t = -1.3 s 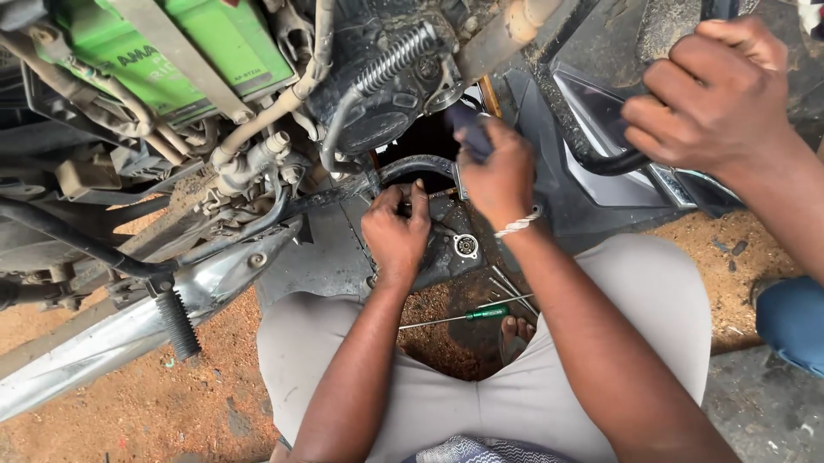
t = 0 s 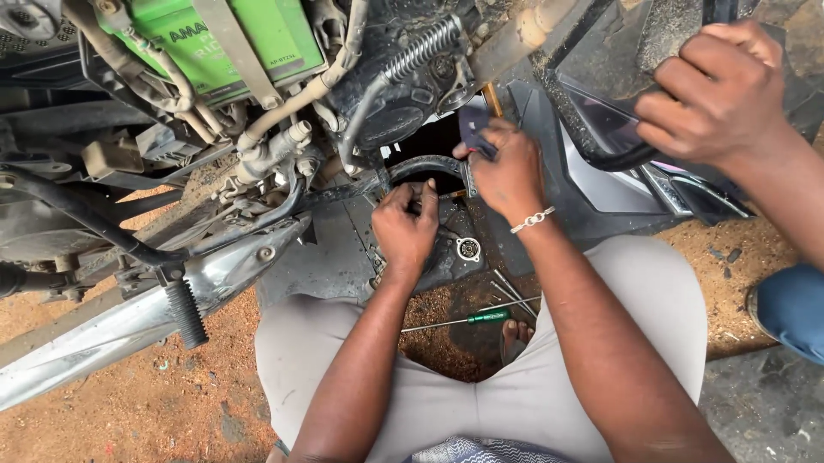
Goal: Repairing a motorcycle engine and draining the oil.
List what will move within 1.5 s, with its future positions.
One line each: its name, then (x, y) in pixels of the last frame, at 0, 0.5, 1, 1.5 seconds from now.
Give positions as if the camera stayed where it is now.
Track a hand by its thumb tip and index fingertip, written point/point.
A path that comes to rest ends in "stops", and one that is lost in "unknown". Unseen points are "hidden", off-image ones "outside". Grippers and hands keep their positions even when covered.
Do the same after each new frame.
dark blue cloth rag: (475, 130) (446, 129) (482, 162) (474, 137)
right hand: (474, 155)/(461, 149) (433, 162)/(442, 143) (490, 156)/(493, 144) (473, 123)/(480, 113)

